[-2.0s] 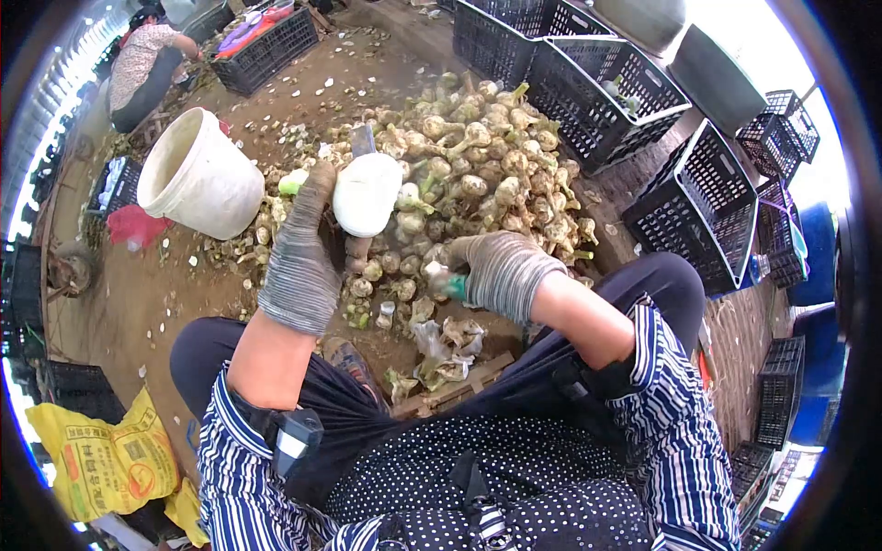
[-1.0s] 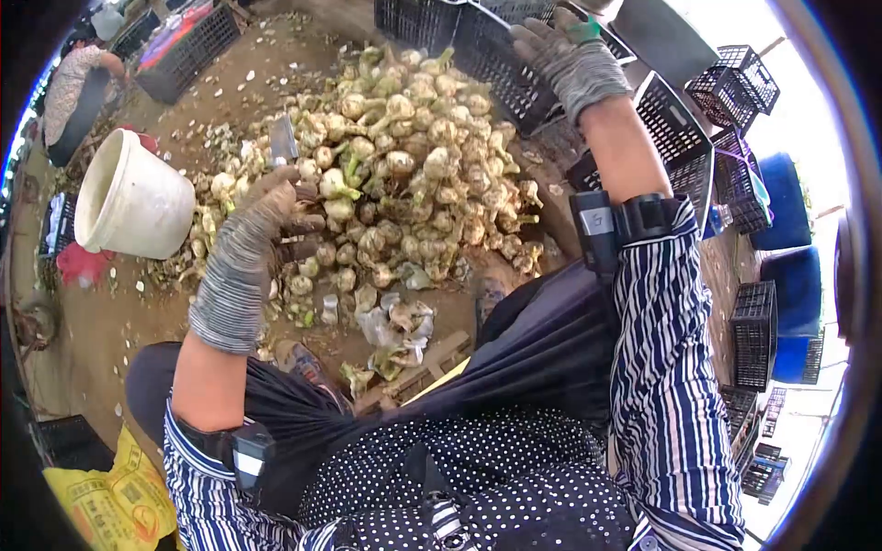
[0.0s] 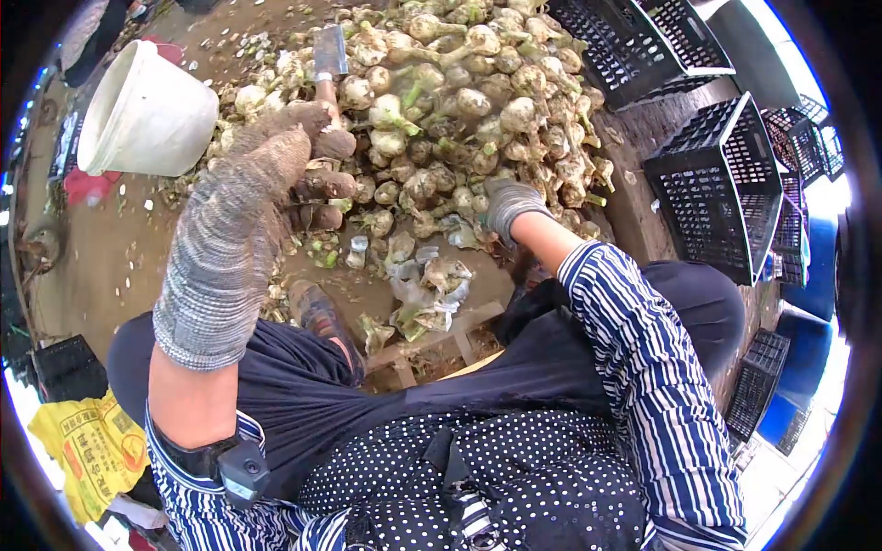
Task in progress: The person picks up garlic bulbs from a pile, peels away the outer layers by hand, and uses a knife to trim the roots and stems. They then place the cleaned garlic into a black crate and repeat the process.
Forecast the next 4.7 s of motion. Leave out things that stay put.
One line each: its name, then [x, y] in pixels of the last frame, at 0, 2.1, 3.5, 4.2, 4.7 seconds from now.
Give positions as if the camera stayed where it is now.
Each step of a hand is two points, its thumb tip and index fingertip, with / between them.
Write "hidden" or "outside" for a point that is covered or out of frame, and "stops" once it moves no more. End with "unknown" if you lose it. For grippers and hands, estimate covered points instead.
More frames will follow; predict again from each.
garlic bulb with thin pale stem: hidden [366, 172] [386, 228] [395, 253] [358, 217]
left hand: [288, 133]/[328, 117] [348, 178]/[350, 123] [383, 280]/[401, 182] [404, 303]/[384, 157] [378, 269]/[347, 159]
right hand: [481, 212]/[496, 193] [367, 241]/[379, 235] [452, 232]/[453, 203] [481, 153]/[462, 172] [415, 233]/[426, 195]

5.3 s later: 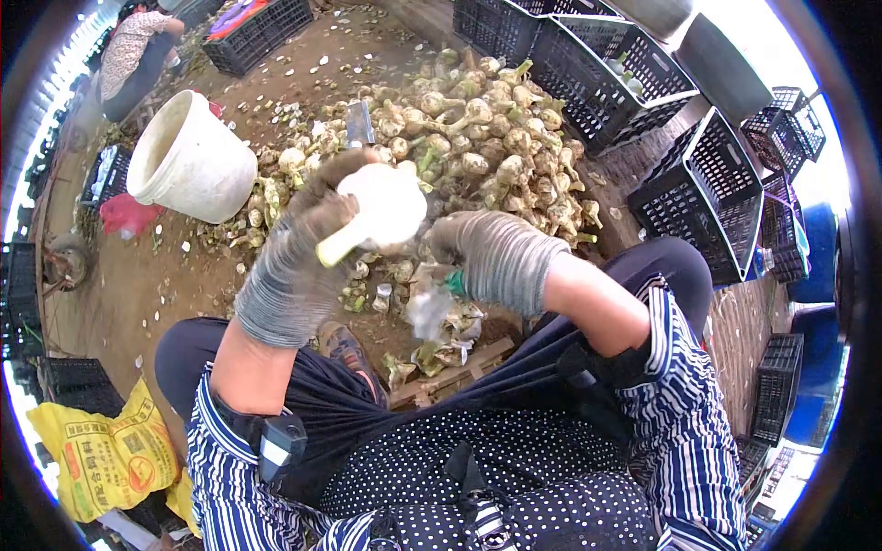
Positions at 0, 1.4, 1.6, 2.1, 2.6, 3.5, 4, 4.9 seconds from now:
garlic bulb with thin pale stem: [384, 205] [386, 206] [386, 211] [382, 206] [384, 194] [367, 195] [328, 158] [265, 240]
left hand: [342, 197]/[369, 152] [369, 185]/[384, 172] [367, 185]/[382, 174] [357, 178]/[375, 168] [351, 165]/[382, 165] [337, 166]/[361, 181] [281, 143]/[331, 142] [243, 196]/[274, 177]
right hand: [442, 271]/[446, 251] [420, 245]/[414, 209] [420, 248]/[412, 219] [423, 243]/[410, 210] [418, 255]/[421, 231] [430, 372]/[406, 350] [442, 243]/[441, 222] [454, 277]/[458, 273]

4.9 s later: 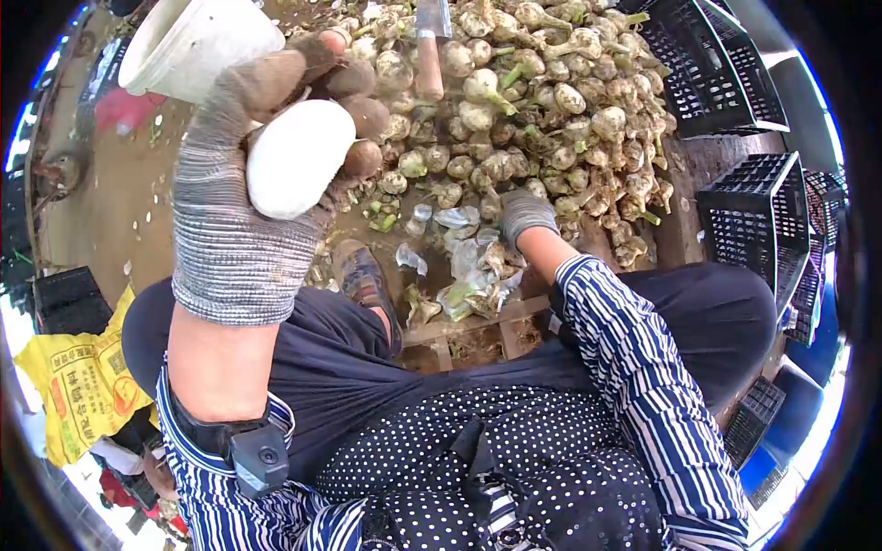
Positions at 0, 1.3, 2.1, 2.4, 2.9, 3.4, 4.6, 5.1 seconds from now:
garlic bulb with thin pale stem: [299, 157] [442, 245] [448, 272] [466, 276] [497, 283] [461, 290] [499, 263] [507, 309]
garlic bulb with green stem: hidden [522, 162] [539, 156] [562, 213] [578, 181] [582, 168] [610, 170] [601, 226]
left hand: [266, 71]/[334, 44] [514, 110]/[521, 128] [559, 217]/[535, 146] [515, 249]/[591, 181] [590, 231]/[562, 145] [589, 142]/[562, 74] [592, 125]/[586, 109] [613, 152]/[607, 171]
right hand: [508, 217]/[510, 212] [578, 186]/[562, 195] [585, 221]/[585, 172] [595, 186]/[579, 203] [633, 154]/[613, 134] [589, 279]/[576, 222] [641, 274]/[656, 224] [726, 238]/[684, 199]

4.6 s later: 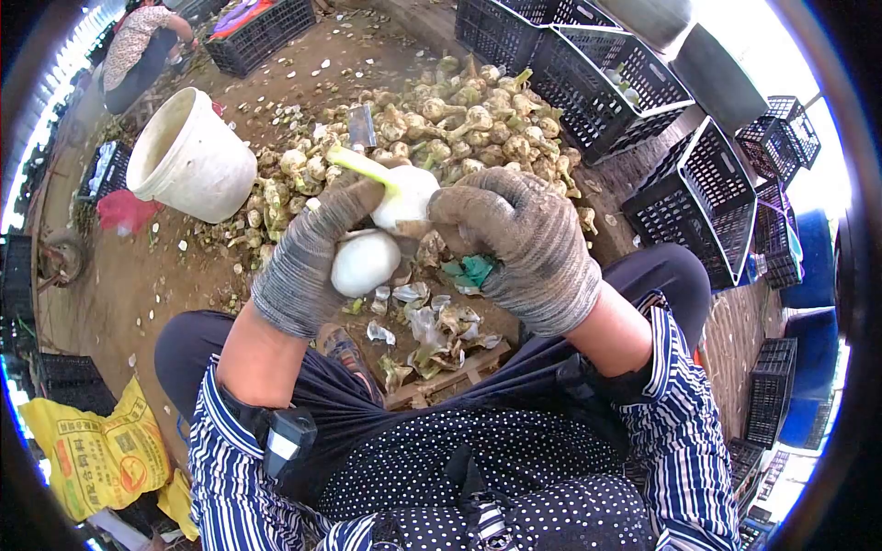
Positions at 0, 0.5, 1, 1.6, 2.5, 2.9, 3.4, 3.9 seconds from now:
garlic bulb with thin pale stem: [365, 263] [377, 288] [358, 251] [366, 242] [498, 189] [548, 171] [543, 168] [603, 143]
garlic bulb with green stem: [405, 200] [406, 228] [365, 191] [366, 180] [554, 148] [601, 147] [594, 151] [647, 137]
left hand: [372, 184]/[404, 175] [392, 190]/[427, 203] [339, 159]/[395, 177] [338, 150]/[396, 166] [390, 105]/[405, 84] [530, 221]/[523, 154] [523, 195]/[517, 166] [358, 216]/[370, 197]
right hand: [454, 249]/[442, 215] [470, 198]/[456, 195] [442, 275]/[441, 255] [449, 243]/[463, 235] [610, 135]/[516, 125] [648, 142]/[575, 126] [640, 147]/[580, 131] [688, 139]/[631, 117]

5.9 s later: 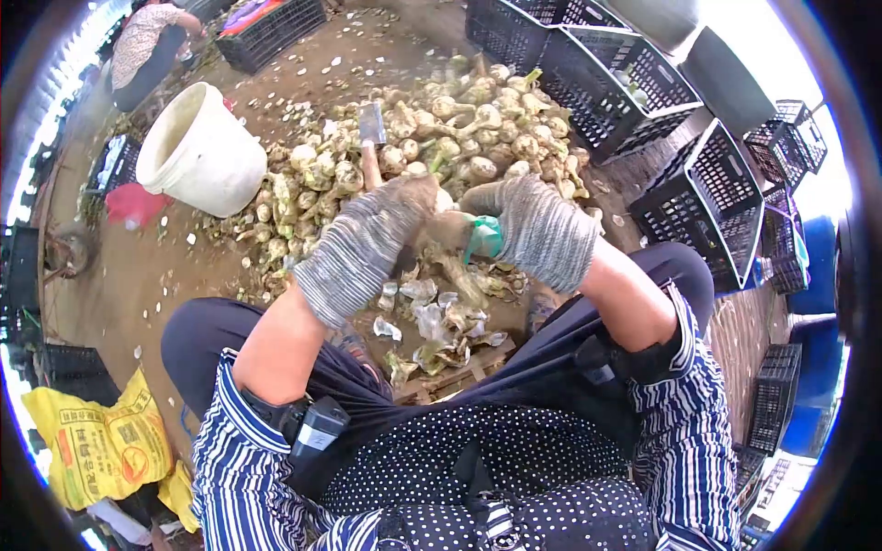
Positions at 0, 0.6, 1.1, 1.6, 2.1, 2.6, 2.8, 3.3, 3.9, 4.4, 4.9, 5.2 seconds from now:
garlic bulb with long green stem: [433, 204] [409, 194] [421, 189] [442, 214] [457, 203] [458, 203] [446, 176] [416, 146] [450, 161] stops
left hand: [430, 223]/[438, 186] [376, 172]/[404, 176] [418, 203]/[413, 183] [428, 240]/[450, 181] [463, 232]/[468, 174] [457, 223]/[478, 160] [425, 169]/[452, 120] [375, 124]/[410, 116] [416, 128]/[456, 139] [413, 133]/[457, 142] [413, 132]/[458, 144] [411, 137]/[448, 144]
right hand: [446, 234]/[462, 226] [437, 215]/[425, 223] [449, 227]/[444, 206] [474, 204]/[465, 214] [493, 194]/[476, 199] [533, 200]/[516, 204] [525, 192]/[515, 194] [475, 261]/[463, 223] [472, 204]/[485, 167] [482, 197]/[482, 169] [473, 203]/[483, 164] [483, 195]/[495, 159]

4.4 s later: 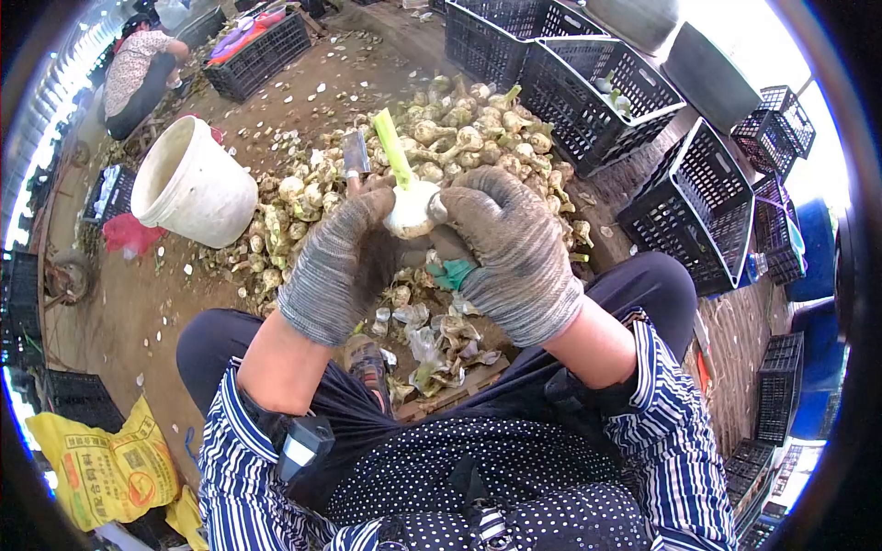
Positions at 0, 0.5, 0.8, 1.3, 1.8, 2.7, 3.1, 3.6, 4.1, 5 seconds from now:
garlic bulb with long green stem: [412, 208] [416, 200] [412, 202] [415, 191] [418, 199] [306, 185] [237, 256] [219, 267] [306, 266] [366, 287]
garlic bulb with brownish skin: hidden hidden hidden hidden hidden hidden hidden hidden [343, 230] [449, 211]
left hand: [377, 179]/[424, 181] [377, 179]/[424, 183] [377, 182]/[416, 183] [373, 178]/[415, 176] [386, 194]/[417, 188] [279, 161]/[331, 154] [176, 208]/[252, 181] [185, 229]/[220, 195] [316, 228]/[308, 196] [410, 251]/[413, 236]
right hand: [451, 233]/[447, 207] [440, 242]/[446, 204] [449, 233]/[458, 197] [443, 241]/[451, 201] [458, 210]/[470, 190] [449, 250]/[440, 236] [398, 271]/[401, 252] [407, 307]/[401, 297] [363, 237]/[363, 218] [468, 241]/[472, 228]

